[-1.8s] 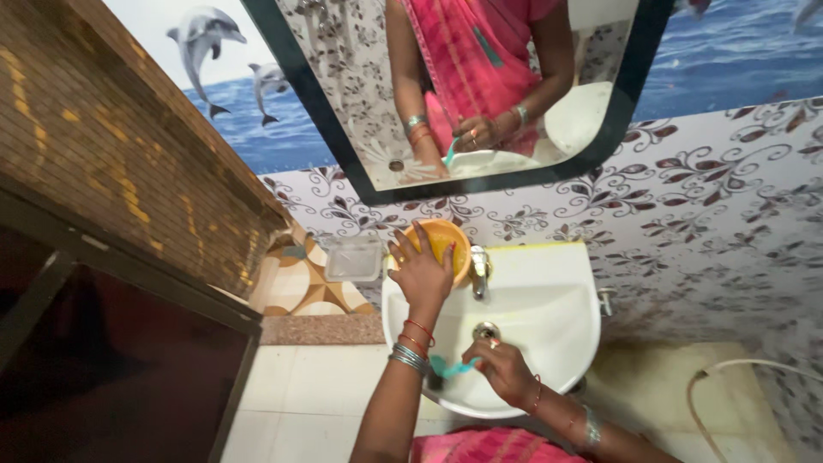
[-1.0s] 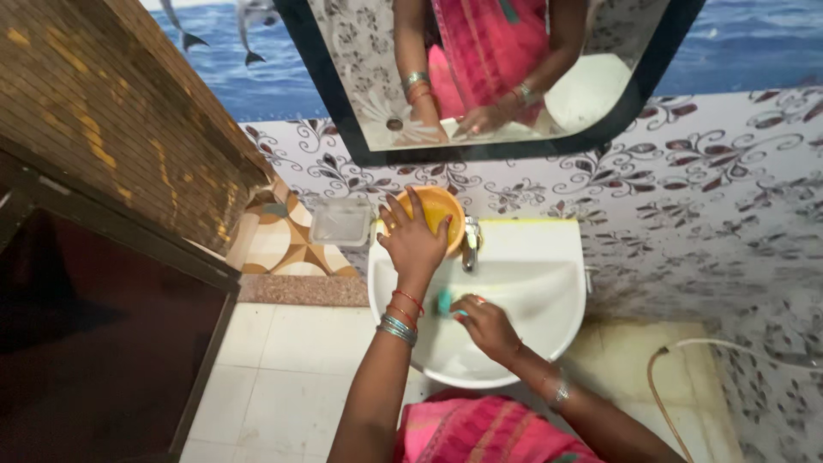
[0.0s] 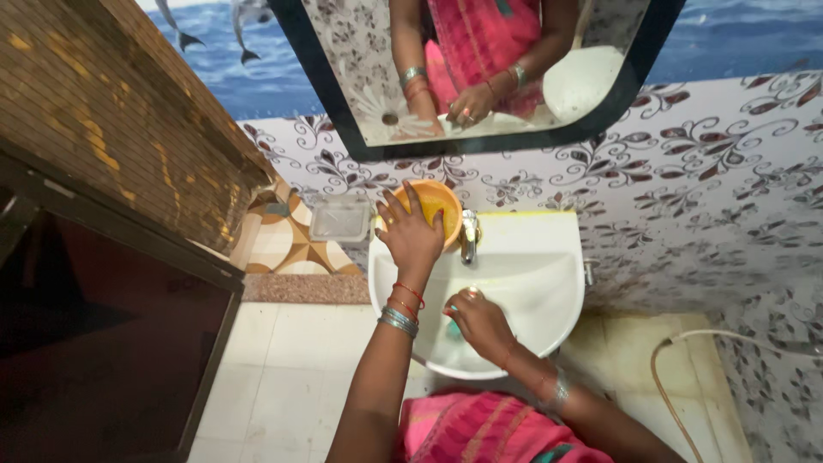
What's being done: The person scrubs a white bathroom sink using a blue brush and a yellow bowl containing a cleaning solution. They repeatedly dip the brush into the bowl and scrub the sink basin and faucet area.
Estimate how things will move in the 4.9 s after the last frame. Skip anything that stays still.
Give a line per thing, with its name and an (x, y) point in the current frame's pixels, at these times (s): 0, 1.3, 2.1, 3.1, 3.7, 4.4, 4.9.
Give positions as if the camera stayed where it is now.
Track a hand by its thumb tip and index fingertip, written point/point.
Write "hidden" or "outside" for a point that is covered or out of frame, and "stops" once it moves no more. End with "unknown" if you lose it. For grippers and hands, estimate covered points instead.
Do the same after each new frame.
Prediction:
turquoise scrub brush: (454, 327) (483, 329) (476, 310) (468, 324) (453, 337) (441, 338) (468, 312)
right hand: (451, 310)/(450, 309) (457, 346)/(471, 341) (453, 329)/(460, 326) (449, 341)/(457, 334) (478, 335)/(473, 333) (448, 350)/(454, 342) (457, 337)/(461, 332)

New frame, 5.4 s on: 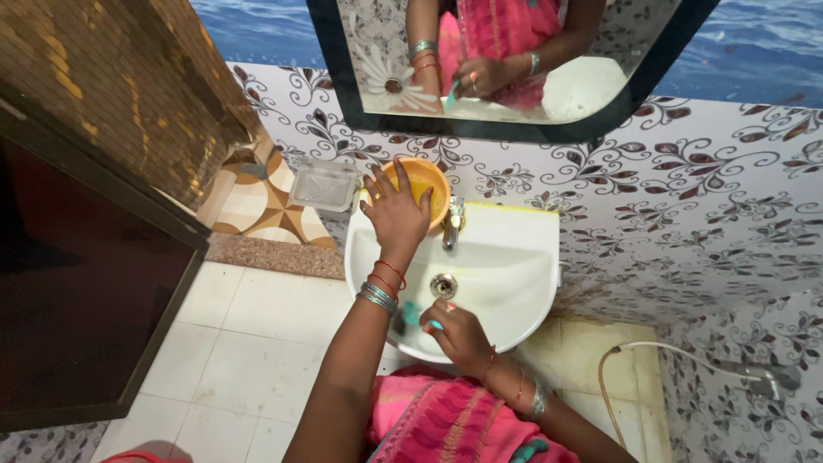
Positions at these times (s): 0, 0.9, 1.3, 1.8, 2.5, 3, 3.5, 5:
turquoise scrub brush: (420, 318) (418, 319) (479, 305) (463, 311) (469, 293) (425, 298) (436, 288) (421, 300)
right hand: (425, 324)/(427, 319) (416, 328)/(415, 317) (421, 321)/(435, 320) (405, 329)/(422, 324) (435, 306)/(443, 300) (441, 301)/(436, 301) (419, 313)/(419, 305) (412, 324)/(413, 315)

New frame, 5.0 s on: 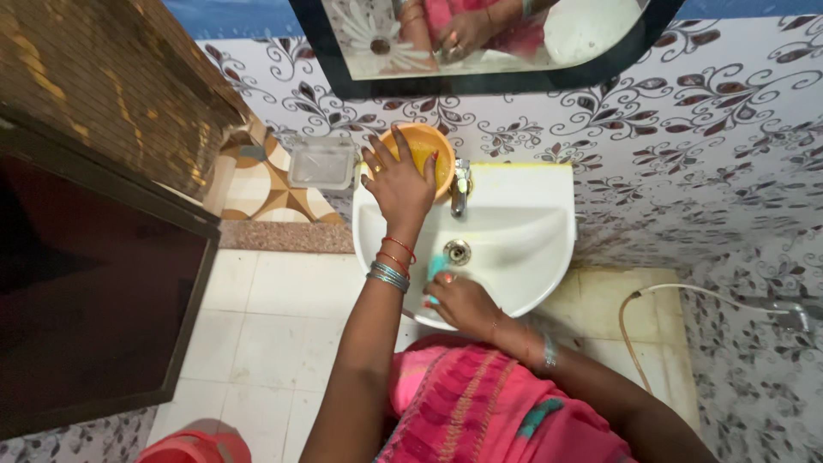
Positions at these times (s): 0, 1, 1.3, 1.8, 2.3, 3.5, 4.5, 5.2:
turquoise scrub brush: (435, 277) (464, 278) (481, 261) (451, 275) (455, 280) (431, 292) (438, 292) (460, 299)
right hand: (427, 303)/(428, 292) (423, 303)/(433, 297) (431, 298)/(442, 290) (437, 314)/(441, 305) (460, 299)/(464, 293) (440, 303)/(437, 295) (436, 307)/(437, 302) (464, 311)/(470, 302)

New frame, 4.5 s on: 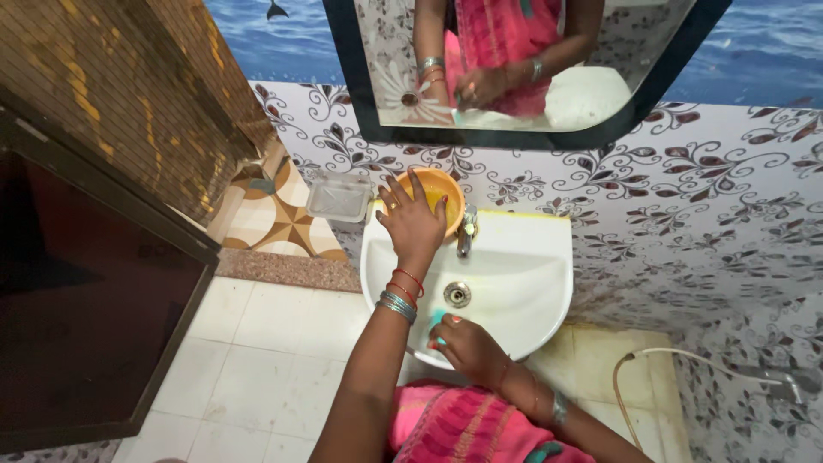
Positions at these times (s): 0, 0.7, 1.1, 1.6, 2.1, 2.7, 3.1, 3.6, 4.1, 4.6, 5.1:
turquoise scrub brush: (438, 325) (460, 333) (447, 317) (478, 307) (433, 318) (433, 331) (435, 330) (475, 303) (472, 318) (443, 334) (438, 323)
right hand: (436, 340)/(437, 335) (463, 345)/(469, 337) (455, 319)/(461, 315) (464, 340)/(464, 333) (440, 337)/(438, 326) (441, 358)/(435, 345) (442, 350)/(446, 340) (438, 344)/(440, 339) (451, 346)/(456, 338) (448, 344)/(446, 337) (449, 331)/(445, 325)

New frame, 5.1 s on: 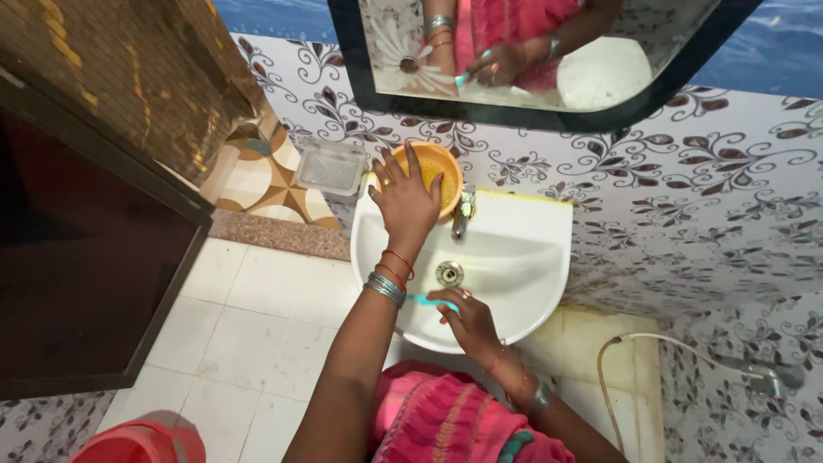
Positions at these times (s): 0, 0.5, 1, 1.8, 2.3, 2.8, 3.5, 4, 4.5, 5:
turquoise scrub brush: (427, 301) (448, 285) (422, 301) (427, 292) (535, 250) (546, 238) (550, 226) (577, 218) (574, 204) (502, 197)
orange plastic mug: (424, 180) (424, 180) (424, 180) (424, 180) (424, 180) (424, 180) (424, 180) (413, 177) (418, 244) (390, 255)
right hand: (438, 311)/(434, 303) (429, 309)/(435, 301) (436, 309)/(433, 303) (443, 313)/(440, 299) (529, 290)/(529, 274) (515, 276)/(520, 269) (590, 252)/(582, 246) (603, 253)/(607, 236) (603, 231)/(598, 217) (534, 228)/(525, 210)

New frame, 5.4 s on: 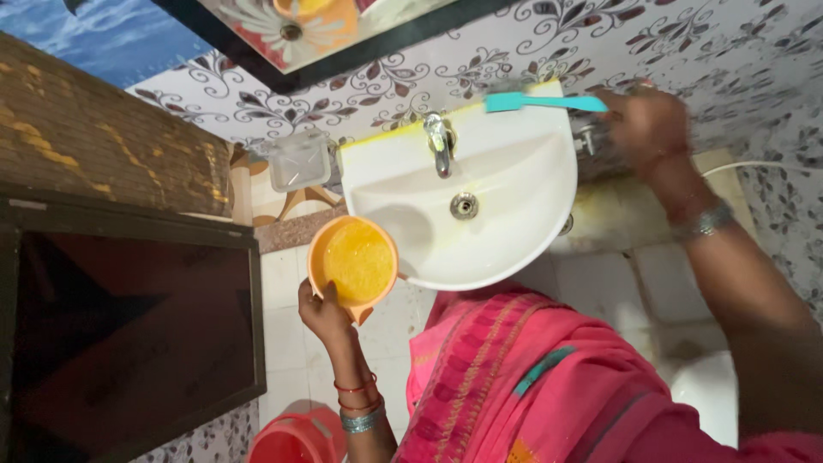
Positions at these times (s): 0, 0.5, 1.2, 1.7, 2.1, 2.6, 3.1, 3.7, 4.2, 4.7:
turquoise scrub brush: (547, 102) (545, 140) (386, 197) (401, 189) (450, 165) (438, 157) (423, 175) (446, 200) (427, 206) (448, 178)
orange plastic mug: (354, 261) (366, 263) (361, 271) (368, 274) (371, 275) (367, 277) (359, 287) (367, 237) (366, 201) (365, 184)
left hand: (330, 283)/(321, 273) (348, 274)/(337, 264) (354, 276)/(341, 260) (357, 271)/(341, 253) (356, 271)/(352, 259) (352, 274)/(349, 261) (346, 279)/(341, 264) (349, 224)/(340, 191) (335, 167)/(332, 134) (331, 147)/(327, 116)
right hand: (595, 115)/(585, 99) (573, 158)/(583, 166) (421, 211)/(420, 201) (431, 205)/(434, 196) (475, 186)/(465, 167) (468, 186)/(463, 182) (426, 206)/(425, 181) (462, 215)/(461, 211) (451, 222)/(445, 213) (463, 203)/(458, 200)

